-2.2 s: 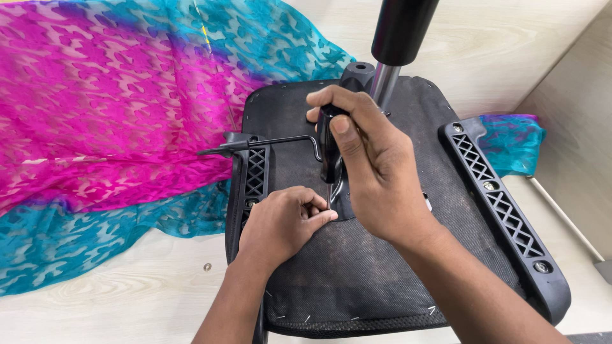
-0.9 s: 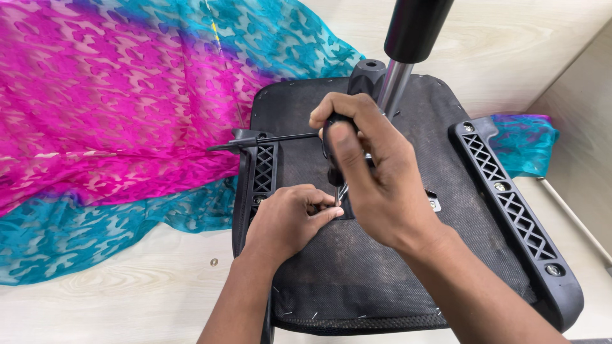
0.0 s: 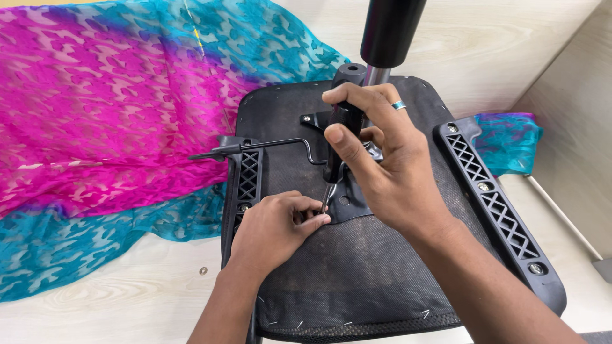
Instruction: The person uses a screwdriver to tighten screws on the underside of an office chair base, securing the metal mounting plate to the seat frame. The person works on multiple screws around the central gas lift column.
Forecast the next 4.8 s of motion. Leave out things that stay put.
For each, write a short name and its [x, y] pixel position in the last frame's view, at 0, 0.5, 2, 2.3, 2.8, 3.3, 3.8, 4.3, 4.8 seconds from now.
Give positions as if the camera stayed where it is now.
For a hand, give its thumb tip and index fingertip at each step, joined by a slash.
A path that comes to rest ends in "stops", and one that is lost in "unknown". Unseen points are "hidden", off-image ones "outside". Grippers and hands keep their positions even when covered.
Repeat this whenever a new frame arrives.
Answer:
black-handled screwdriver: [337, 153] [337, 150] [310, 164] [310, 163] [320, 158] stops
right hand: [331, 126]/[326, 92] [341, 124]/[328, 98] [284, 159]/[286, 134] [308, 139]/[293, 117] [321, 130]/[307, 109] [316, 129]/[306, 107] [318, 132]/[302, 100] [322, 143]/[312, 105] [323, 139]/[312, 109]

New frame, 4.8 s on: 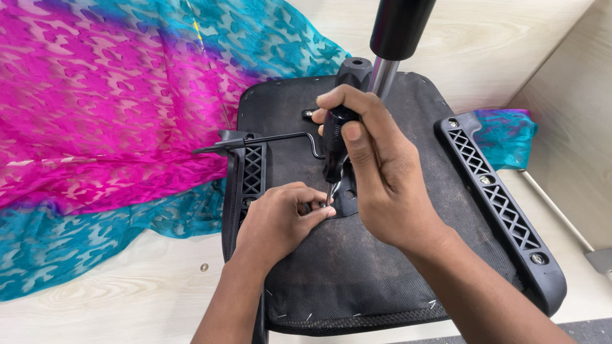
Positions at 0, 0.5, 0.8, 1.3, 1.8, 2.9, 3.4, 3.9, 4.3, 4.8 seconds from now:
black-handled screwdriver: [336, 151] [342, 154] [348, 150] [347, 153] [338, 152] [328, 151] [338, 149] [348, 149] [344, 153] [340, 155]
left hand: [333, 218]/[326, 208] [332, 217]/[323, 206] [331, 218]/[323, 208] [331, 217]/[326, 206] [331, 216]/[326, 207] [330, 219]/[325, 205] [330, 220]/[325, 207] [330, 219]/[325, 205] [325, 220]/[319, 210] [343, 215]/[354, 222]
right hand: [340, 128]/[329, 99] [340, 130]/[334, 101] [360, 120]/[348, 94] [361, 122]/[343, 98] [345, 124]/[329, 97] [339, 115]/[315, 98] [349, 112]/[330, 95] [344, 119]/[342, 96] [343, 121]/[334, 96] [331, 125]/[319, 97]

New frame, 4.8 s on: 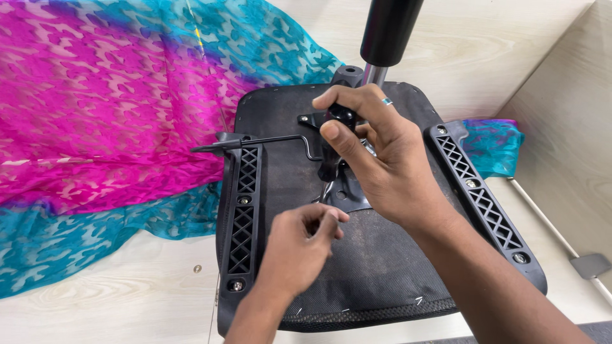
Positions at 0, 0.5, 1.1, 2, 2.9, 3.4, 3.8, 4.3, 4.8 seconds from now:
black-handled screwdriver: [332, 153] [337, 150] [334, 149] [342, 141] [334, 151] [322, 148] [310, 153] [320, 144] [320, 142]
left hand: [336, 214]/[347, 222] [340, 187]/[403, 186] [380, 139]/[414, 151] [332, 203]/[324, 218] [322, 218]/[317, 206] stops
right hand: [323, 125]/[313, 99] [332, 115]/[326, 102] [348, 123]/[322, 104] [354, 108]/[334, 81] [329, 119]/[321, 102] [315, 114]/[299, 102] [294, 124]/[285, 108] [314, 111]/[307, 98] [317, 118]/[305, 100]

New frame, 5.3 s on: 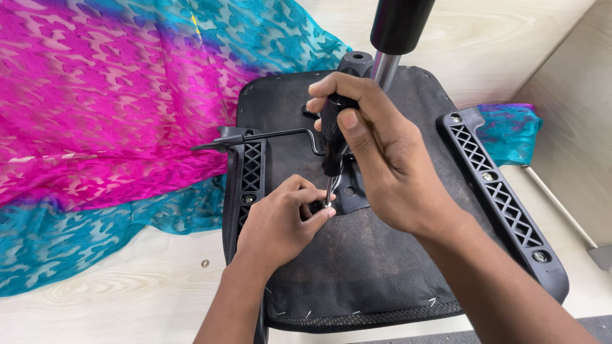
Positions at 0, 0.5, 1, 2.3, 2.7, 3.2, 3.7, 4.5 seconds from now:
black-handled screwdriver: [335, 143] [336, 144] [333, 143] [348, 136] [347, 139] [345, 145] [346, 147] [351, 139]
right hand: [331, 123]/[317, 95] [330, 122]/[324, 91] [321, 114]/[316, 84] [354, 97]/[339, 83] [346, 114]/[340, 98] [344, 114]/[334, 99] [348, 110]/[335, 101] [362, 94]/[344, 82]

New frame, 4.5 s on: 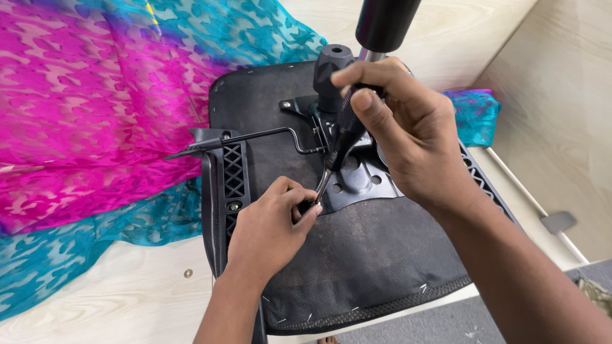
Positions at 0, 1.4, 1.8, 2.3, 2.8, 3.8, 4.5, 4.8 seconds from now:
black-handled screwdriver: [344, 139] [324, 144] [315, 143] [322, 143] [316, 146] [315, 153] [328, 151] [326, 150]
right hand: [356, 93]/[334, 80] [324, 103]/[315, 81] [311, 109]/[299, 89] [328, 107]/[316, 87] [328, 109]/[310, 93] [325, 118]/[308, 101] [345, 104]/[326, 88] [338, 114]/[323, 94]

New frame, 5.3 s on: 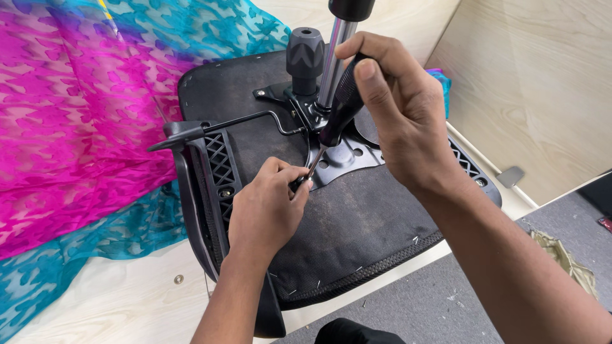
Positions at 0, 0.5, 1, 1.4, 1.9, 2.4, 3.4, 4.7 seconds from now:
black-handled screwdriver: [341, 113] [340, 117] [306, 119] [308, 124] [324, 117] [324, 117] [322, 122] [356, 116]
left hand: [308, 185]/[305, 175] [308, 186]/[301, 180] [309, 184]/[299, 182] [307, 186]/[301, 175] [304, 185]/[301, 176] [307, 189]/[297, 188] [305, 185]/[301, 176] [307, 186]/[304, 180]
right hand: [362, 63]/[339, 49] [348, 81]/[332, 54] [305, 92]/[284, 66] [294, 95]/[280, 74] [327, 81]/[309, 53] [329, 83]/[306, 62] [321, 83]/[300, 73] [369, 67]/[354, 45]

